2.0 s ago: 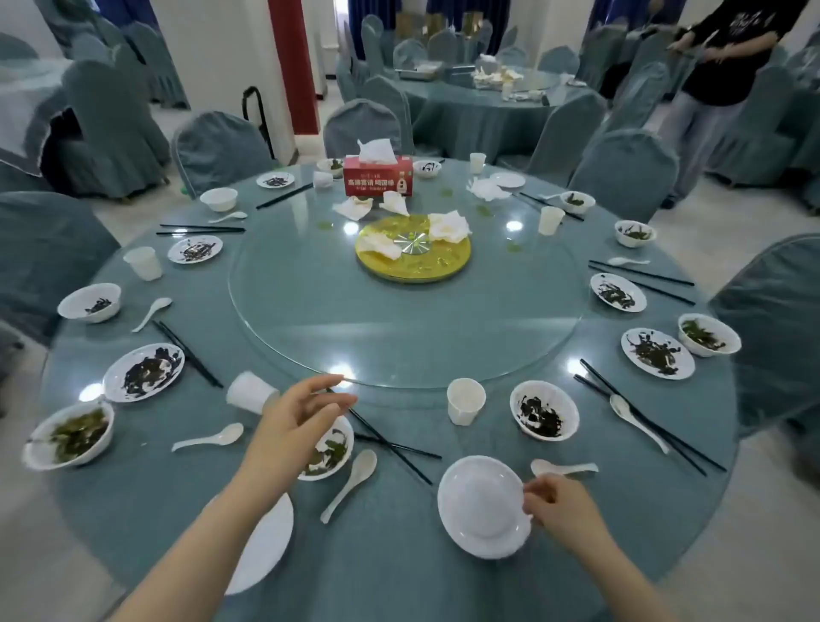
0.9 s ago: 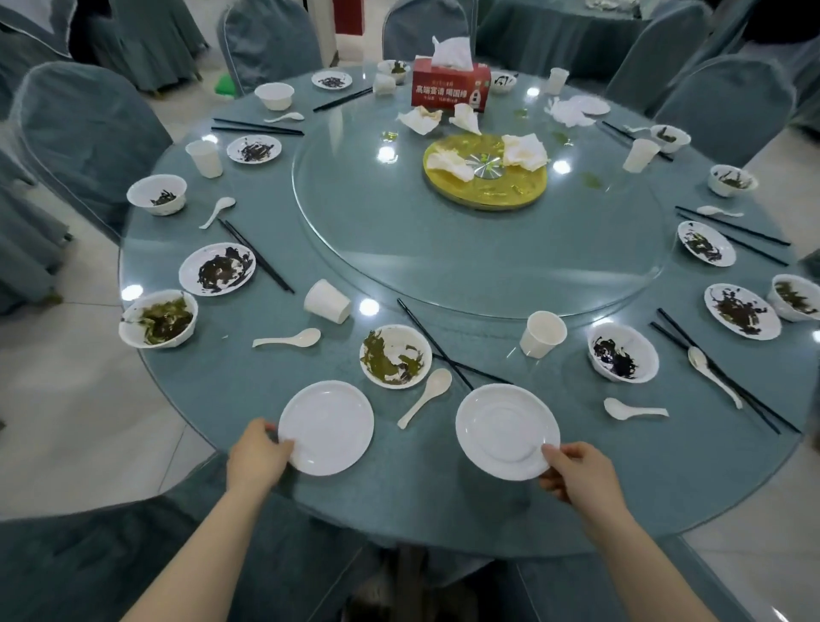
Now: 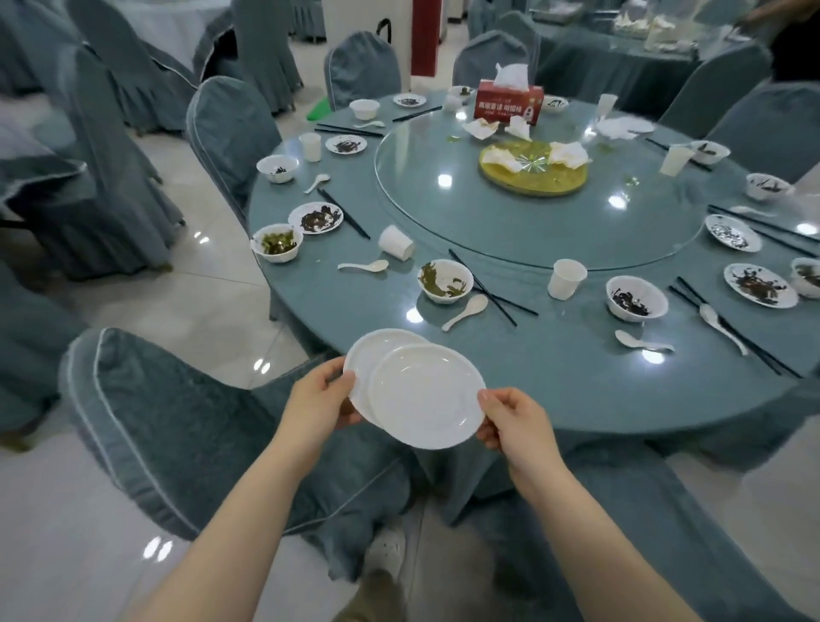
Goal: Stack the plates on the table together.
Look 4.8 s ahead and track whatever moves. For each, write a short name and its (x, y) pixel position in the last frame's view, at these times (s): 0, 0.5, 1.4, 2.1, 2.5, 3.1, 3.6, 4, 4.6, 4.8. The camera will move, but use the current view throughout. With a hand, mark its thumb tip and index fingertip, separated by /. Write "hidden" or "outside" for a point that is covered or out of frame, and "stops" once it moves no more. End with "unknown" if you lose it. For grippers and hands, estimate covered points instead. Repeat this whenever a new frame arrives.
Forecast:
clean white plate: (427, 395) (262, 311) outside (96, 64) (188, 74) (235, 80) (244, 63) (268, 70) (268, 68) (255, 54)
white plate with brown sauce: (315, 218) (315, 218) (315, 218) (315, 218) (315, 218) (314, 184) (320, 144) (353, 142) (341, 129) (320, 95)
left hand: (352, 372)/(366, 358) (190, 286)/(216, 294) outside (68, 63)/(73, 52) (165, 70)/(172, 63) (214, 73)/(224, 73) (227, 60)/(233, 55) (251, 66)/(258, 63) (250, 66)/(257, 63) (236, 54)/(243, 50)
right hand: (481, 393)/(476, 403) (329, 292)/(327, 286) (121, 193)/(124, 195) (256, 171)/(257, 167) (317, 218)/(310, 220) (317, 192)/(317, 194) (321, 155)/(318, 154) (355, 147)/(357, 150) (347, 135)/(345, 136) (326, 101)/(325, 101)

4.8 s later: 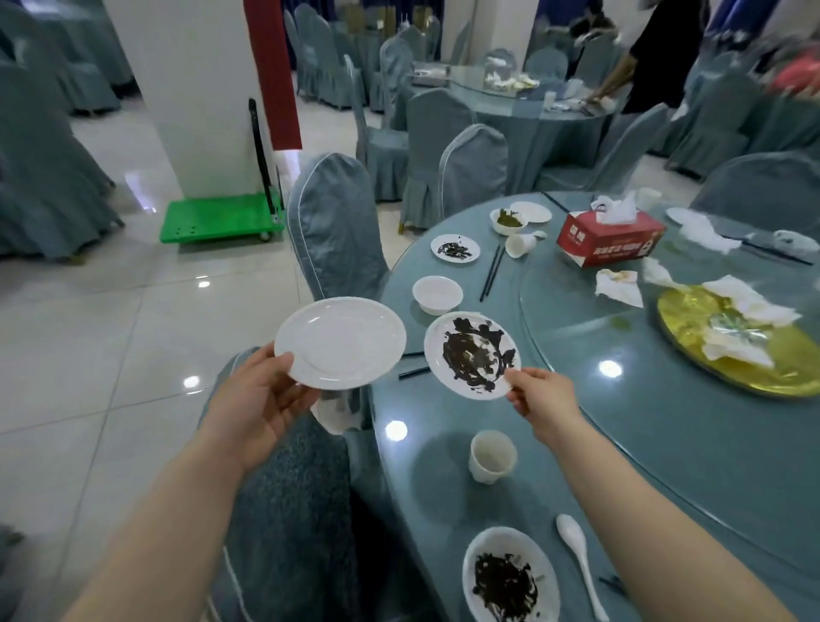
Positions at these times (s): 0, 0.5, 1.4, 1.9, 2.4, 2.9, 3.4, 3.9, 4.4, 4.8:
clean white plate: (340, 342) (87, 375) hidden hidden hidden hidden hidden hidden hidden hidden
white plate with brown sauce: (471, 355) (198, 337) (135, 188) (246, 128) (329, 120) (361, 133) (359, 128) hidden hidden hidden
white plate with black scraps: (455, 249) (455, 249) (455, 249) (455, 249) (455, 249) (432, 220) (395, 135) (314, 122) (304, 98) (374, 88)
left hand: (290, 358)/(301, 342) (37, 388)/(62, 355) (91, 186)/(103, 175) (223, 128)/(229, 121) (311, 116)/(317, 111) (344, 129)/(349, 125) (345, 125)/(352, 120) (294, 107)/(302, 107) (287, 91)/(293, 87) (358, 79)/(364, 77)
right hand: (504, 373)/(509, 377) (256, 338)/(256, 349) (202, 196)/(197, 195) (325, 190)/(321, 188) (416, 239)/(419, 243) (424, 230)/(422, 231) (398, 144)/(398, 145) (326, 128)/(331, 122) (327, 108)/(328, 108) (404, 115)/(405, 115)

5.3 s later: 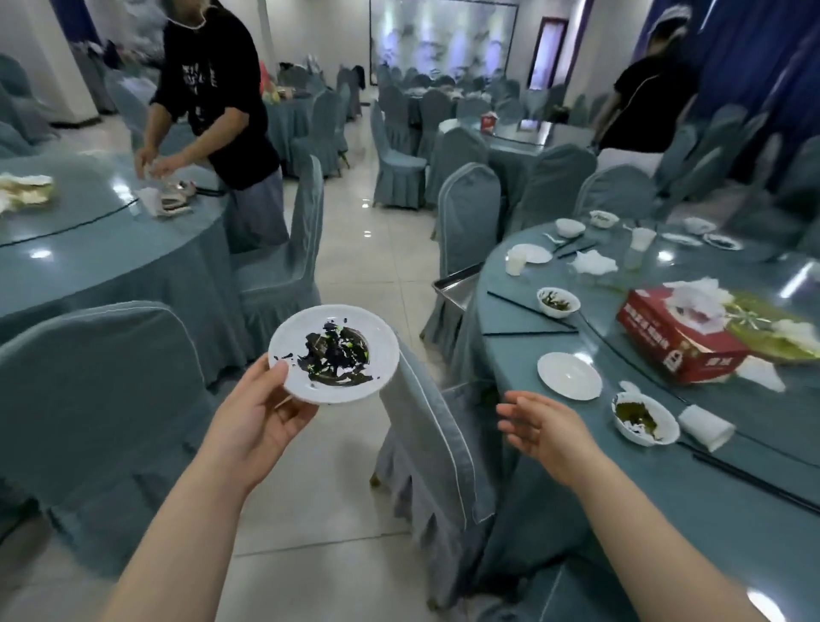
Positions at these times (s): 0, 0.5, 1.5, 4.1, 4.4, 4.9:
white plate with black scraps: (333, 353) (380, 278) (399, 232) hidden hidden hidden
clean cream plate: (569, 376) (569, 376) (483, 277) (507, 175) (508, 170) (521, 172)
left hand: (287, 363)/(297, 350) (349, 275)/(358, 267) (381, 230)/(385, 224) (494, 167)/(501, 164) (495, 161)/(504, 159) (507, 164)/(515, 161)
right hand: (517, 401)/(506, 397) (533, 395)/(535, 390) (479, 295)/(477, 294) (519, 250)/(523, 258) (519, 247)/(520, 258) (525, 249)/(528, 255)

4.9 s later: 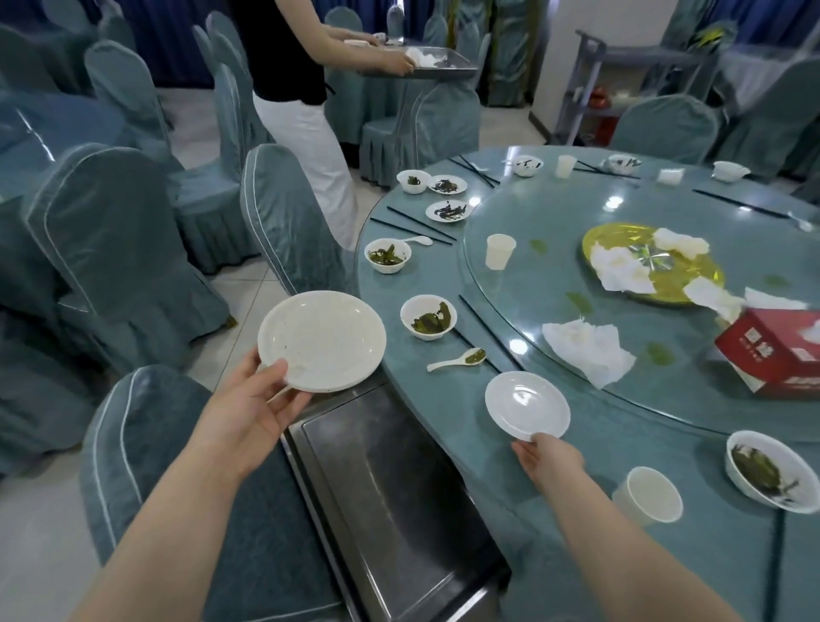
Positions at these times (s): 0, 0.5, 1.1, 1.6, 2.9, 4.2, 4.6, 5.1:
clean cream plate: (322, 340) (282, 339) hidden hidden hidden hidden hidden hidden
clean white plate: (527, 405) (371, 318) outside outside (223, 84) (377, 69) (411, 69) (454, 86)
left hand: (286, 365)/(286, 335) (254, 362)/(246, 333) outside outside (217, 99)/(227, 91) (383, 94)/(393, 91) (419, 97)/(430, 96) (460, 115)/(471, 116)
right hand: (527, 442)/(526, 440) (415, 347)/(414, 353) (30, 330)/(44, 294) outside (299, 152)/(298, 152) (405, 139)/(409, 140) (423, 146)/(427, 147) (447, 188)/(451, 195)

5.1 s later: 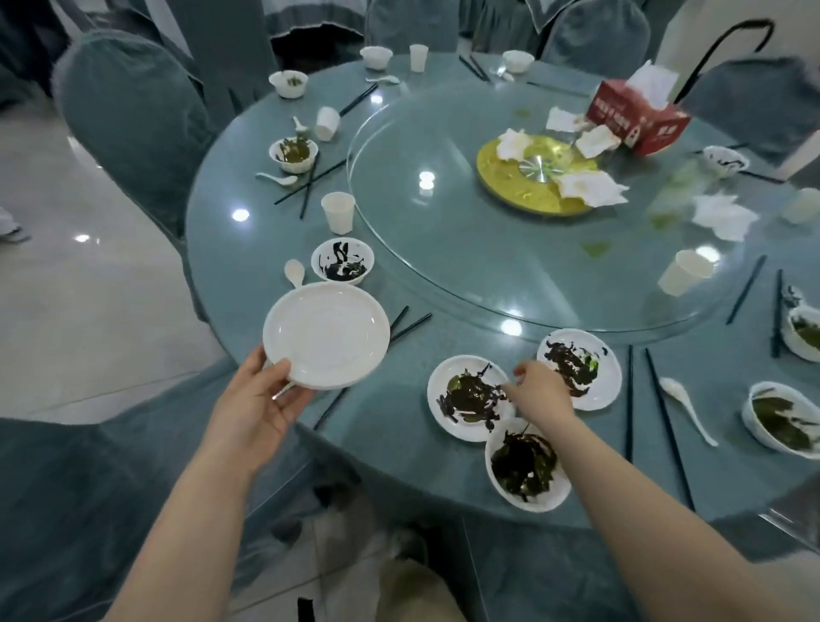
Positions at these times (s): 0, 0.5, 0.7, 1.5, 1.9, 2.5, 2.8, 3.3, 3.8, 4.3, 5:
clean white plate: (327, 335) (385, 278) (412, 277) (440, 304) hidden hidden hidden hidden hidden hidden hidden
white plate with green leftovers: (470, 398) (537, 339) (580, 370) (532, 326) (479, 318) (493, 363) stops
white bowl of dark greens: (527, 464) (527, 464) (527, 464) (527, 464) (527, 464) (527, 464) (527, 464) (486, 423) (361, 340) (235, 285) (206, 271)
left hand: (290, 364)/(287, 333) (357, 298)/(359, 275) (383, 295)/(387, 270) (412, 314)/(409, 290) (445, 331)/(450, 307) (407, 336)/(413, 326) (408, 341)/(417, 332) (384, 369)/(390, 354) (318, 341)/(335, 321) (200, 296)/(209, 291) (175, 279)/(186, 277)
right hand: (506, 384)/(513, 375) (568, 362)/(574, 364) (607, 399)/(614, 401) (561, 354)/(558, 350) (516, 340)/(508, 322) (525, 367)/(531, 363) (559, 412)/(566, 409) (517, 445)/(510, 429) (392, 353)/(393, 345) (365, 312)/(362, 313) (356, 274)/(356, 270)

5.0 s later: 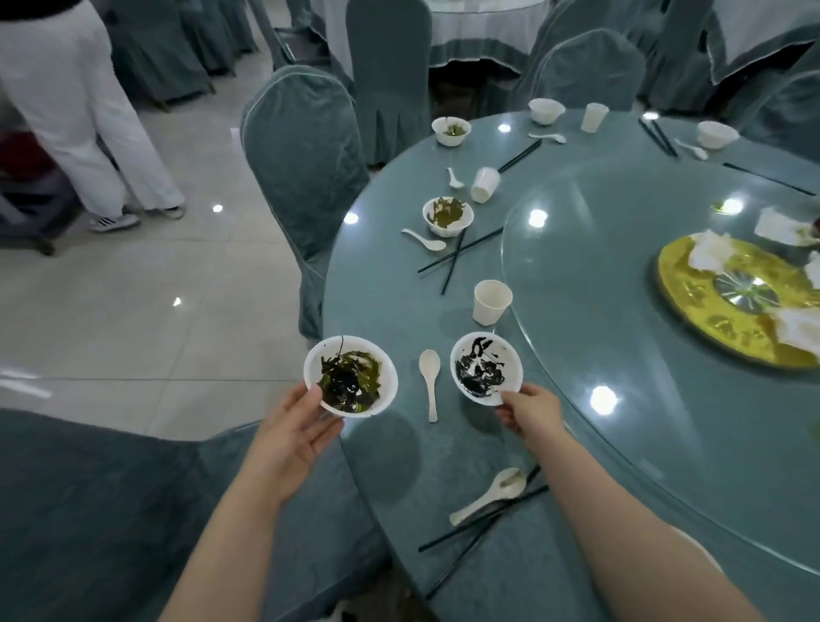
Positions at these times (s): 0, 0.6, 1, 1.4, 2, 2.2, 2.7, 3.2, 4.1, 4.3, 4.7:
white bowl of dark greens: (350, 376) (383, 480) hidden hidden hidden hidden hidden hidden hidden hidden hidden
white bowl with black sauce: (486, 368) (398, 450) (478, 572) outside outside outside outside outside hidden hidden hidden
left hand: (320, 389)/(329, 380) (353, 471)/(369, 439) (434, 583)/(451, 541) outside outside outside outside outside unknown
right hand: (502, 398)/(500, 389) (450, 470)/(454, 444) (534, 621)/(525, 595) outside outside outside outside unknown

